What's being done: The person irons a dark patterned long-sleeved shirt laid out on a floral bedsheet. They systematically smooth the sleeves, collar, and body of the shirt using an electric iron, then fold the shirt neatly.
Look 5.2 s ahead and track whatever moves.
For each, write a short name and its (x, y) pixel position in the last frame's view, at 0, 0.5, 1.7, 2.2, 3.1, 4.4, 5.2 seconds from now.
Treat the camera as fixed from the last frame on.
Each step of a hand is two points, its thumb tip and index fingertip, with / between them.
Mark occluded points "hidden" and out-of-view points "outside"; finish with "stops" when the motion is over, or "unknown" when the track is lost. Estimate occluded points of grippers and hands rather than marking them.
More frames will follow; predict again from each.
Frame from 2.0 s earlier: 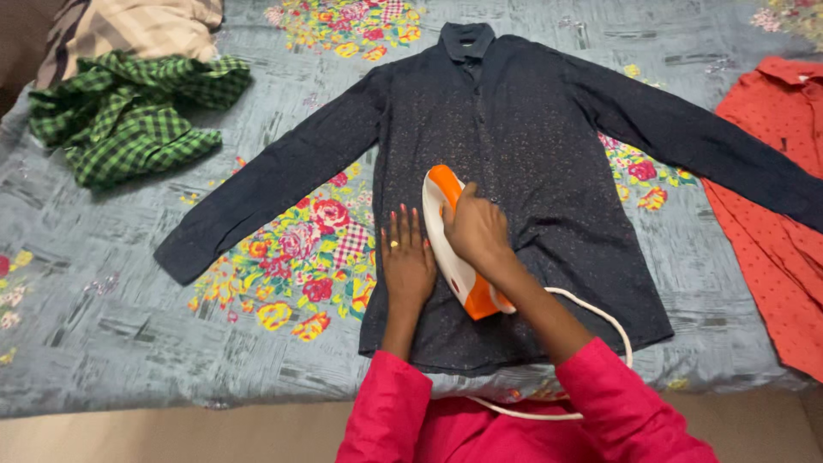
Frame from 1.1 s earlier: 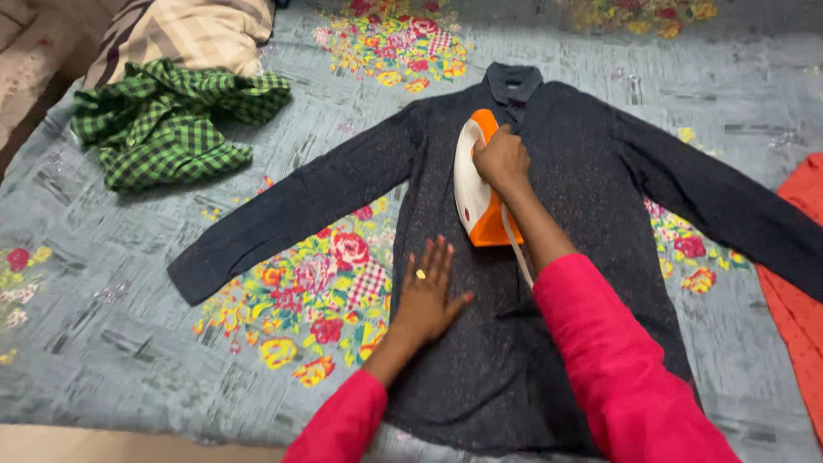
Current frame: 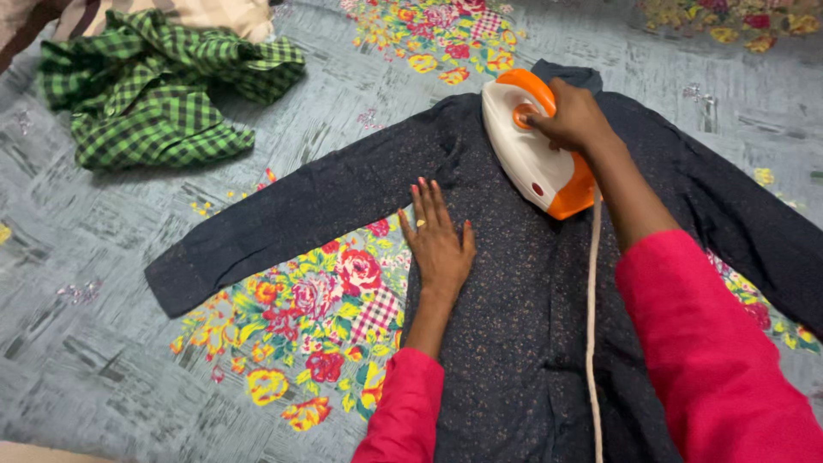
orange and white electric iron: (536, 145) (486, 152) (426, 149) (459, 126) (333, 165) (342, 199) (248, 226)
left hand: (468, 223)/(431, 182) (478, 229)/(437, 191) (323, 224)/(257, 225) (326, 224)/(261, 222) (317, 228)/(257, 221) (230, 268)/(165, 269) (236, 266)/(152, 288)
right hand: (524, 118)/(549, 103) (499, 136)/(482, 100) (434, 130)/(407, 109) (467, 106)/(447, 85) (331, 157)/(320, 138) (342, 185)/(328, 173) (244, 208)/(232, 198)

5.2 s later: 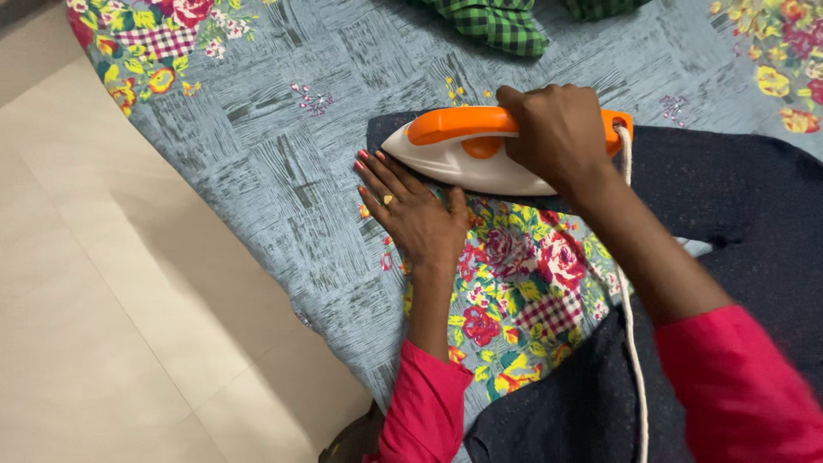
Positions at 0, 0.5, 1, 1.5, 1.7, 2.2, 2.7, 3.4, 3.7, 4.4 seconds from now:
orange and white electric iron: (502, 150) (634, 170) (541, 152) (479, 152) (484, 152) (493, 163) (500, 167) (493, 176) (555, 191) (721, 199)
left hand: (459, 184)/(376, 154) (443, 177)/(381, 150) (420, 169)/(366, 154) (430, 166)/(356, 158) (432, 166)/(357, 154) (403, 193)/(358, 170) (408, 183)/(345, 163) (446, 187)/(375, 143) (469, 170)/(404, 138) (476, 189)/(428, 148)
right hand: (512, 128)/(512, 110) (645, 155)/(656, 140) (541, 135)/(553, 112) (484, 132)/(488, 112) (490, 122)/(495, 109) (493, 146)/(505, 122) (514, 141)/(508, 122) (487, 151)/(502, 134) (567, 169)/(572, 154) (742, 177)/(759, 169)

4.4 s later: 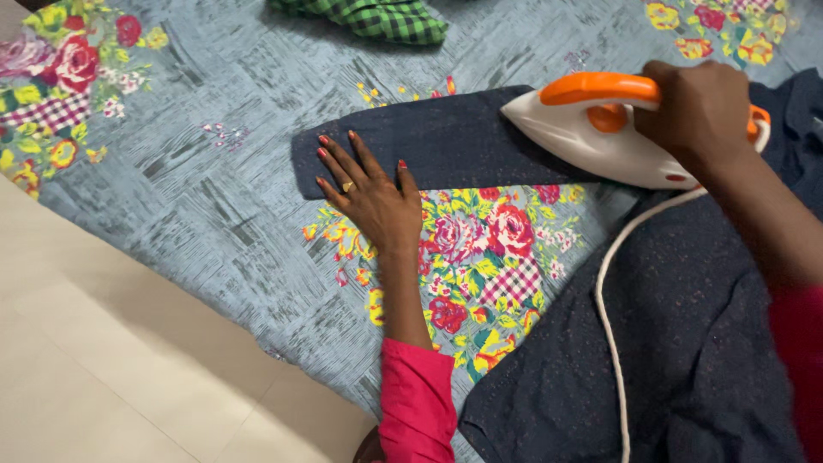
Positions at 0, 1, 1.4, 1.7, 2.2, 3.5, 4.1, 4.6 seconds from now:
orange and white electric iron: (628, 130) (708, 119) (727, 142) (701, 183) (639, 332) (669, 227) (597, 368) outside
left hand: (402, 164)/(346, 133) (521, 183)/(476, 138) (518, 180)/(473, 136) (520, 179)/(473, 131) (531, 178)/(488, 126) (580, 240)/(594, 200) (557, 250)/(576, 220) (540, 275)/(564, 244)
right hand: (640, 106)/(652, 95) (741, 97)/(750, 82) (738, 112)/(796, 113) (733, 129)/(777, 143) (669, 300)/(696, 304) (714, 177)/(751, 186) (622, 321)/(661, 318) (571, 450)/(605, 446)

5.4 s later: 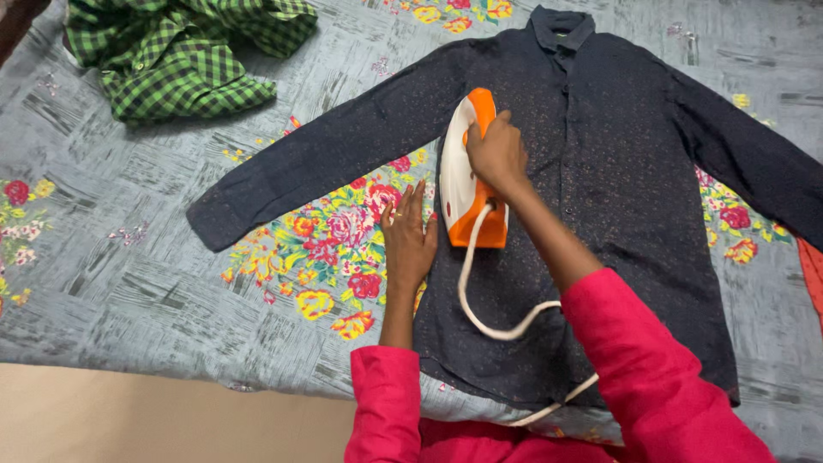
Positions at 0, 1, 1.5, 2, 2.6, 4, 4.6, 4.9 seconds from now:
orange and white electric iron: (473, 168) (535, 244) (539, 131) (531, 83) (530, 99) (502, 115) (500, 89) (504, 103)
left hand: (434, 216)/(419, 182) (432, 217)/(427, 188) (437, 219)/(431, 183) (443, 226)/(431, 187) (443, 219)/(432, 184) (460, 187)/(438, 150) (462, 193)/(443, 158) (466, 189)/(446, 153)
right hand: (472, 123)/(500, 126) (543, 197)/(568, 205) (544, 81)/(574, 81) (524, 35)/(548, 35) (525, 53)/(546, 50) (498, 64)/(522, 65) (494, 42)/(519, 42) (497, 56)/(525, 58)

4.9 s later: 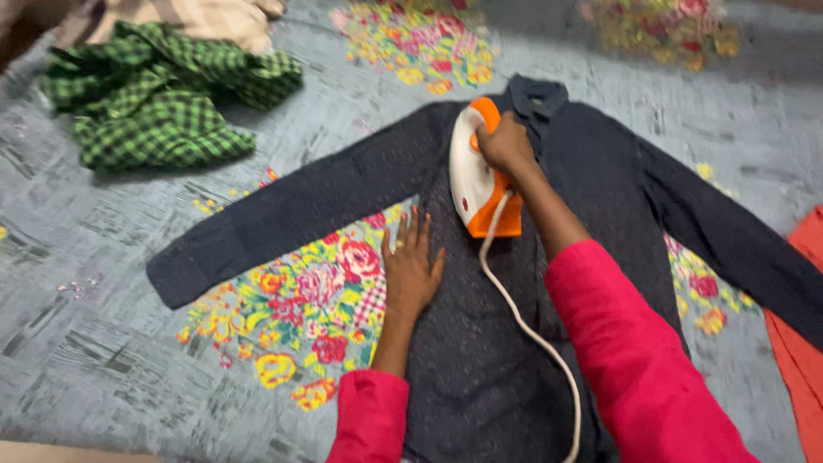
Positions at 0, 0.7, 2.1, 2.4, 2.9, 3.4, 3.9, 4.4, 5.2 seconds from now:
orange and white electric iron: (484, 168) (509, 264) (505, 199) (506, 201) (499, 279) (511, 439) (480, 350) (482, 396) (488, 434)
left hand: (444, 252)/(426, 216) (444, 252)/(446, 224) (453, 260)/(454, 232) (451, 258)/(455, 233) (444, 258)/(450, 230) (439, 266)/(441, 235) (407, 228)/(422, 219) (406, 226)/(424, 214) (444, 275)/(444, 237)
right hand: (478, 126)/(504, 128) (504, 221)/(535, 219) (510, 158)/(527, 165) (510, 162)/(530, 163) (495, 234)/(519, 234) (501, 395)/(522, 384) (464, 304)/(484, 296) (464, 369)/(481, 346) (464, 431)/(475, 395)

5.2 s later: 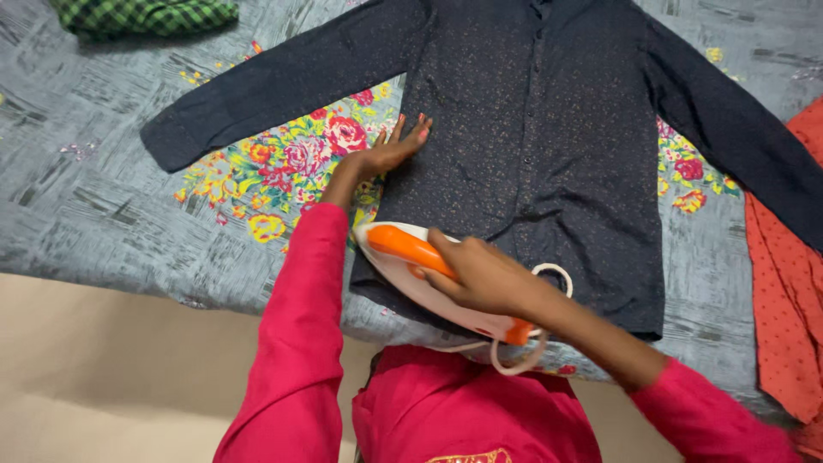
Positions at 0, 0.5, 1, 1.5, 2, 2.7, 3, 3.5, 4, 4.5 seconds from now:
orange and white electric iron: (444, 280) (474, 287) (478, 196) (484, 98) (487, 52) (483, 124) (497, 123) (581, 158) (590, 152) (586, 103)
left hand: (423, 163)/(425, 127) (436, 172)/(423, 126) (429, 192)/(408, 152) (429, 191)/(406, 151) (426, 192)/(408, 152) (428, 210)/(433, 172) (524, 269)/(530, 236) (528, 262)/(533, 231) (517, 214)/(515, 176) (526, 168)/(524, 124)
right hand: (421, 275)/(435, 250) (474, 262)/(506, 251) (471, 146)/(504, 146) (483, 47)/(509, 50) outside (472, 72)/(510, 62) (498, 70)/(526, 69) (580, 104)/(611, 102) (596, 100)/(613, 104) (594, 48)/(614, 58)

